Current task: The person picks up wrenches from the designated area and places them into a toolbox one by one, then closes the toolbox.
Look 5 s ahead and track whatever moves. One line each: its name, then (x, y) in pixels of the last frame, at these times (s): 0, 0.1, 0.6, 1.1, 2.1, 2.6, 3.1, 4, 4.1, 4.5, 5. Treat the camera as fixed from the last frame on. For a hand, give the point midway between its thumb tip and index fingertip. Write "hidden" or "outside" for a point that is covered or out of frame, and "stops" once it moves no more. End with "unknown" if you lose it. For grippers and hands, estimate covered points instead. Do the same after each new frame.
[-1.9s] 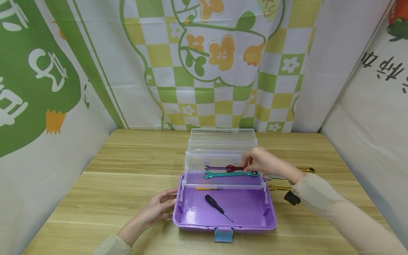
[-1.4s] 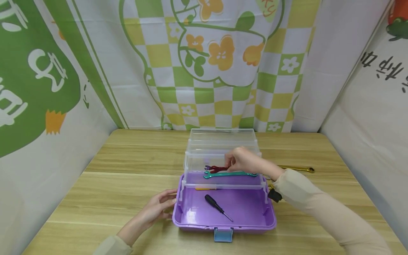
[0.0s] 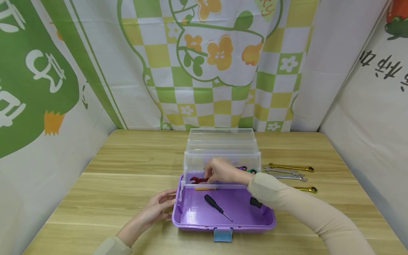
red wrench: (208, 180) (208, 180) (208, 179) (209, 177) (212, 177) (220, 177) stops
gold wrench: (300, 188) (300, 188) (300, 188) (300, 188) (300, 188) (300, 188) (300, 188) (300, 188) (300, 188) (300, 188) (287, 185)
right hand: (202, 180) (201, 180) (201, 179) (201, 178) (204, 174) (214, 168) (231, 166) (262, 170) (263, 172) (271, 180) (275, 185)

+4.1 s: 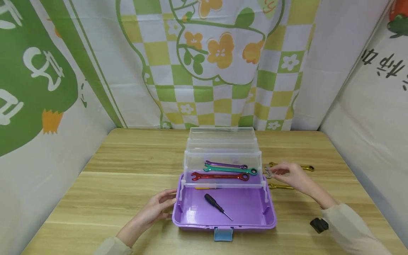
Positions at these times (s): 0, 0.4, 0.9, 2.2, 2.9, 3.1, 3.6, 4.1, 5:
gold wrench: (289, 187) (289, 187) (289, 186) (286, 186) (286, 188) (286, 189) (286, 189) (286, 183) (286, 172)
right hand: (264, 172) (271, 180) (275, 185) (273, 185) (275, 187) (275, 188) (274, 188) (276, 183) (278, 172)

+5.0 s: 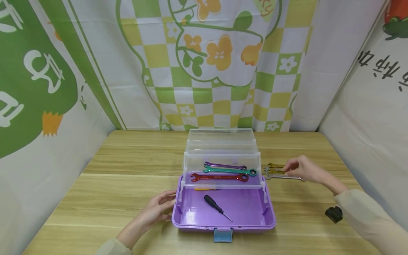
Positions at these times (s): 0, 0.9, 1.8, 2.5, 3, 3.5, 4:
gold wrench: (284, 172) (269, 166) (237, 166) (227, 172) (224, 178) (223, 182) (223, 182)
right hand: (276, 173) (259, 167) (229, 167) (218, 172) (215, 179) stops

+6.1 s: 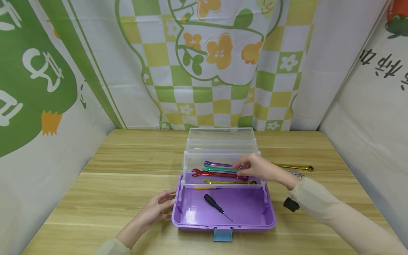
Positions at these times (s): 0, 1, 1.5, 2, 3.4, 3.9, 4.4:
large silver wrench: (290, 178) (290, 178) (290, 178) (290, 178) (281, 179) (281, 179) (283, 182)
right hand: (228, 170) (254, 164) (263, 163) (267, 169) (267, 174) (267, 175) (268, 178)

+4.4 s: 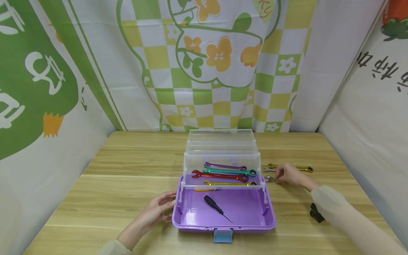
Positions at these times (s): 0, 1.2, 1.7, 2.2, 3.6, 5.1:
large silver wrench: (281, 180) (282, 163) (280, 149) (270, 142) (226, 146) (218, 152)
right hand: (268, 179) (271, 164) (270, 151) (259, 143) (218, 145) (209, 151)

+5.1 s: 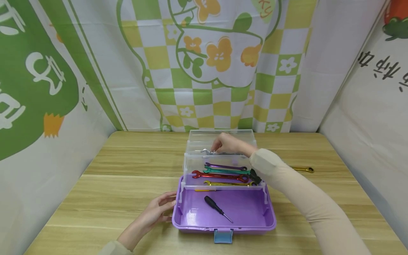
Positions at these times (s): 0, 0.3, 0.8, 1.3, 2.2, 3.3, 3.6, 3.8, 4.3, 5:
right hand: (209, 152) (209, 152) (209, 152) (215, 148) (242, 143) (268, 163) (269, 168) stops

